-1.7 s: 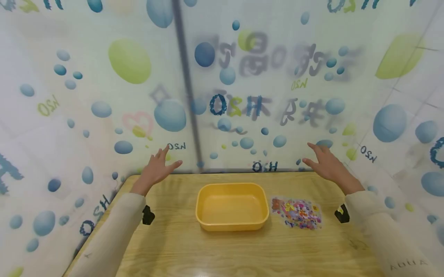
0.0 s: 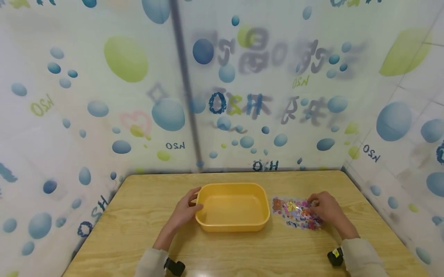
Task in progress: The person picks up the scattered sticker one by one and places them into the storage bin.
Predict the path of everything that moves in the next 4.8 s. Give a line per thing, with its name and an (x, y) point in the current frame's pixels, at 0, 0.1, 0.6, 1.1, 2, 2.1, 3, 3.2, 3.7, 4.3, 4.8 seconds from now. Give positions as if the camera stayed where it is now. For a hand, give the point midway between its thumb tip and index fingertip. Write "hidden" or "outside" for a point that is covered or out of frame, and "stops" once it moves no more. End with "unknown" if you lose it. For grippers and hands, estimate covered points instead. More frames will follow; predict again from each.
clear sticker sheet with yellow and pink cartoon figures: (300, 212) (300, 212) (300, 211) (301, 209) (304, 201) (303, 195) (274, 176) (262, 175) (243, 180) (235, 193) (232, 202)
right hand: (305, 207) (305, 205) (304, 206) (305, 205) (307, 195) (307, 192) (282, 173) (272, 173) (248, 177) (238, 186) (233, 194)

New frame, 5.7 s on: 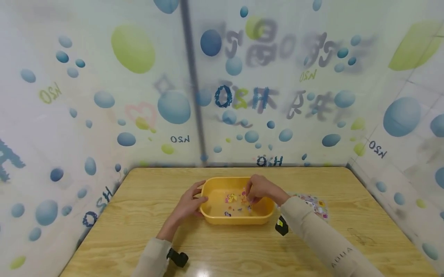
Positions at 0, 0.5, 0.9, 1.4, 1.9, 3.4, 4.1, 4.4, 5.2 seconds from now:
clear sticker sheet with tiny multicolored stickers: (303, 208) (303, 208) (303, 208) (303, 208) (303, 208) (303, 208) (308, 208) (309, 208) (307, 199)
right hand: (243, 198) (244, 199) (245, 202) (244, 199) (246, 192) (307, 203) (310, 199) (314, 199) (313, 193)

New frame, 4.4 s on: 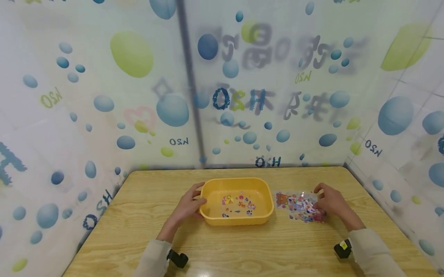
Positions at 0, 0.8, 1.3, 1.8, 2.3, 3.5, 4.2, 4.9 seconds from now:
clear sticker sheet with tiny multicolored stickers: (306, 206) (304, 197) (300, 187) (285, 181) (262, 179) (238, 202) stops
right hand: (312, 198) (311, 192) (306, 183) (290, 172) (266, 172) (238, 194) (244, 201) (243, 201)

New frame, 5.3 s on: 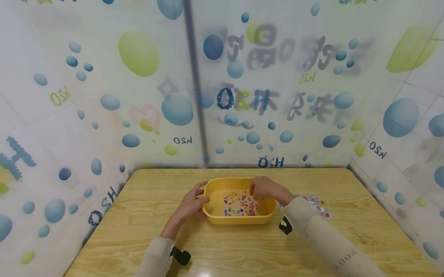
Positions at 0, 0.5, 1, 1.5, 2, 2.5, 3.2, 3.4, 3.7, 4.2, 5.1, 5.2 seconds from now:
sticker sheet with brown bear and white bunny: (309, 202) (309, 202) (309, 202) (309, 202) (309, 202) (303, 202) (303, 203) (303, 203) (303, 203) (304, 198) (306, 189) (305, 187)
right hand: (250, 197) (268, 182) (289, 190) (306, 199) (314, 202) (319, 209) (318, 210) (317, 207) (318, 203) (315, 199) (317, 190) (316, 189)

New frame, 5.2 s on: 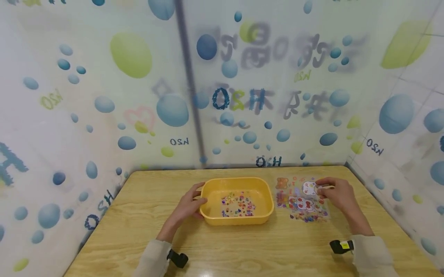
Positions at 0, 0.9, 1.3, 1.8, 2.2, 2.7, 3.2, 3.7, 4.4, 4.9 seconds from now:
sticker sheet with brown bear and white bunny: (300, 187) (277, 167) (252, 172) (234, 188) (230, 196) (232, 201) (235, 202) stops
right hand: (314, 188) (293, 167) (266, 168) (243, 182) (238, 188) (242, 191) (246, 194) (250, 194) (246, 197) (246, 197)

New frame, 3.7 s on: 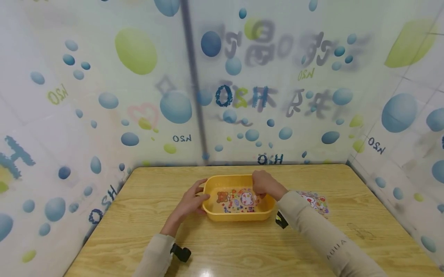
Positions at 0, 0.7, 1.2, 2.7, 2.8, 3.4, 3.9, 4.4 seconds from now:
right hand: (252, 191) (248, 194) (248, 194) (288, 188) (292, 189) (306, 196) (313, 200) (312, 200)

